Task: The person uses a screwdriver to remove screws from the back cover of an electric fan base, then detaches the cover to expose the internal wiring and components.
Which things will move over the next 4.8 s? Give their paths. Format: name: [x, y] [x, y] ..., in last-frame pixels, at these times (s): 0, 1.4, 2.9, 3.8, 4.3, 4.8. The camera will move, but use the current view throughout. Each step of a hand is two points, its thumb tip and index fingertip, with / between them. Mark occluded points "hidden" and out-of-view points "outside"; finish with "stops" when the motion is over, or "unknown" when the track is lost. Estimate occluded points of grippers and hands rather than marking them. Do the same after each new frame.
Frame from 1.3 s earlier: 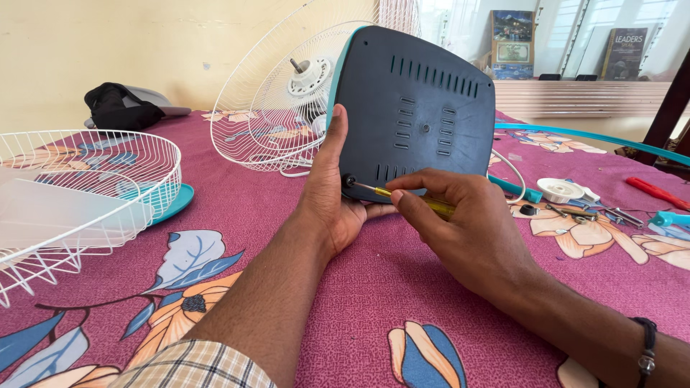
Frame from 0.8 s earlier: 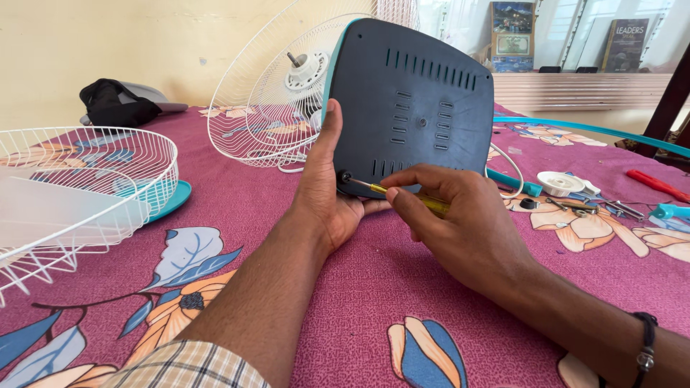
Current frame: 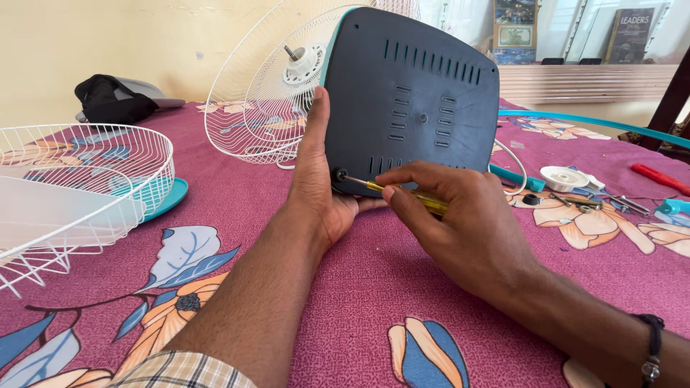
yellow-handled screwdriver: [408, 195] [407, 200] [396, 203] [398, 205] [405, 206] [392, 191]
left hand: [312, 88]/[352, 110] [311, 92]/[356, 109] [308, 101]/[340, 115] stops
right hand: [390, 194]/[383, 181] [390, 198]/[383, 184] [392, 205]/[368, 185] [391, 199]/[370, 188] [388, 203]/[370, 183] [396, 200]/[375, 183]

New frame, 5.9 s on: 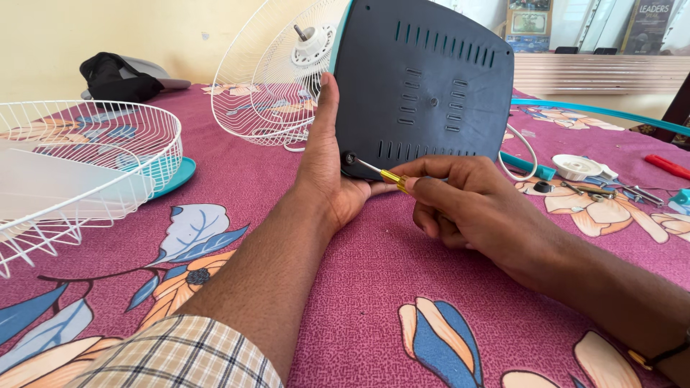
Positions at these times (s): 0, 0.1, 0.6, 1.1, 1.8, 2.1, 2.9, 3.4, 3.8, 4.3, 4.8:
yellow-handled screwdriver: [406, 184] [405, 184] [403, 184] [403, 186] [415, 194] [415, 186] [417, 183] [419, 178] [402, 177] [424, 179] [418, 180]
right hand: [410, 177]/[389, 183] [410, 178]/[390, 184] [400, 184]/[381, 180] [398, 195]/[391, 185] [413, 210]/[390, 186] [417, 199]/[409, 178] [415, 192]/[407, 170] [410, 184]/[400, 165] [416, 189]/[389, 171] [425, 190]/[404, 165] [418, 186]/[404, 172]

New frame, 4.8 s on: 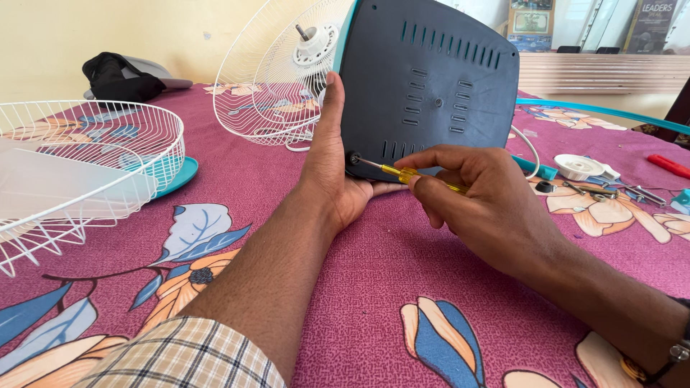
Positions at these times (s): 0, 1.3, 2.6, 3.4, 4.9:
yellow-handled screwdriver: [416, 178] [401, 174] [435, 155] stops
left hand: [324, 74]/[355, 104] [324, 70]/[362, 99] [360, 125]/[377, 113] [351, 109]/[373, 110] [338, 89]/[368, 99]
right hand: [417, 184]/[402, 170] [412, 186]/[389, 155] [445, 161]/[440, 156] [436, 167]/[431, 162] [450, 158]/[432, 149]

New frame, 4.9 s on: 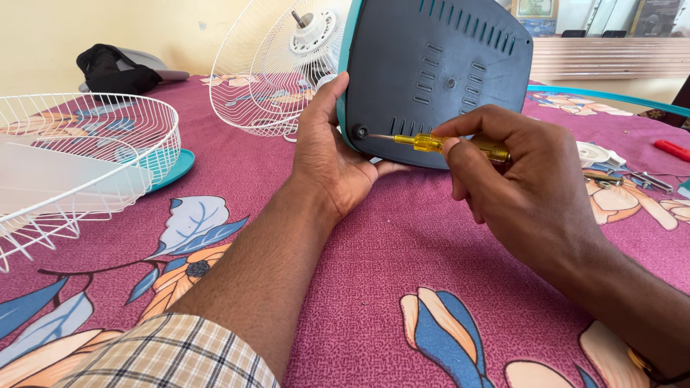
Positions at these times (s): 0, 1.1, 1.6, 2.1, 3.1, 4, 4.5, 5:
left hand: [339, 74]/[370, 85] [338, 74]/[367, 90] [342, 72]/[365, 88] [344, 74]/[366, 87] [343, 76]/[368, 88] [364, 108]/[385, 98] [370, 109]/[386, 99] [362, 100]/[383, 96]
right hand: [456, 145]/[437, 136] [434, 162]/[421, 137] [448, 137]/[441, 147] [447, 131]/[438, 151] [435, 144]/[437, 142] [458, 128]/[446, 147] [454, 128]/[441, 151] [460, 114]/[438, 160]

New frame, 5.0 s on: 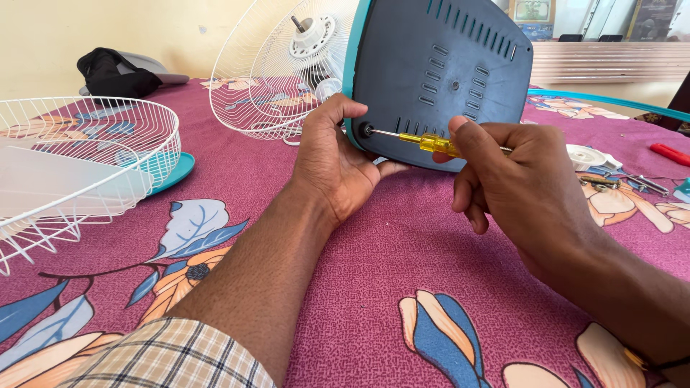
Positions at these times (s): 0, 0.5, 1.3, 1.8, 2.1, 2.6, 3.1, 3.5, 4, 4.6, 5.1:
yellow-handled screwdriver: [442, 144] [435, 146] [450, 135] [444, 142] [442, 143] [443, 143] [435, 149] [435, 157] [450, 139] [443, 145] [450, 145]
left hand: [360, 104]/[381, 100] [353, 88]/[376, 94] stops
right hand: [457, 118]/[436, 163] [433, 149]/[438, 145] [457, 151]/[441, 127] [460, 132]/[445, 145] [455, 133]/[441, 148] [454, 135]/[440, 144] [434, 157]/[428, 132] [439, 179]/[419, 159] [458, 137]/[442, 131] [443, 153]/[429, 138] [453, 157]/[437, 136]

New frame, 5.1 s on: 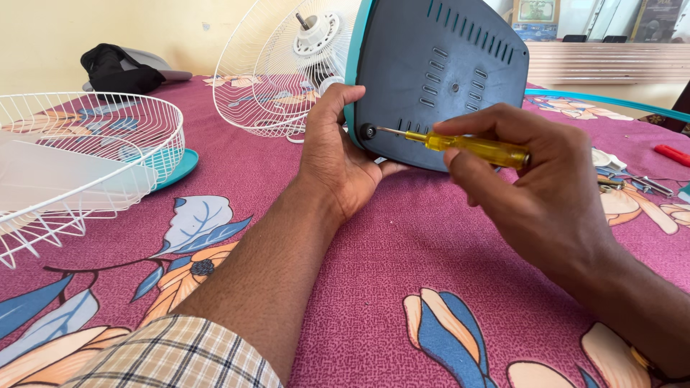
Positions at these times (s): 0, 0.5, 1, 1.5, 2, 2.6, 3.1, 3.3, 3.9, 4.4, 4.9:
yellow-handled screwdriver: [453, 144] [451, 135] [448, 137] [446, 142] [446, 142] [449, 138] [442, 150] [438, 154] [452, 146] [447, 143] [445, 145]
right hand: [455, 156]/[440, 135] [464, 120]/[441, 135] [453, 127]/[437, 134] [443, 140]/[433, 133] [446, 142]/[434, 134] [454, 129]/[440, 134] [436, 159]/[427, 137] [442, 171]/[424, 147] [463, 136]/[444, 137] [454, 136]/[435, 136] [451, 139]/[432, 136]

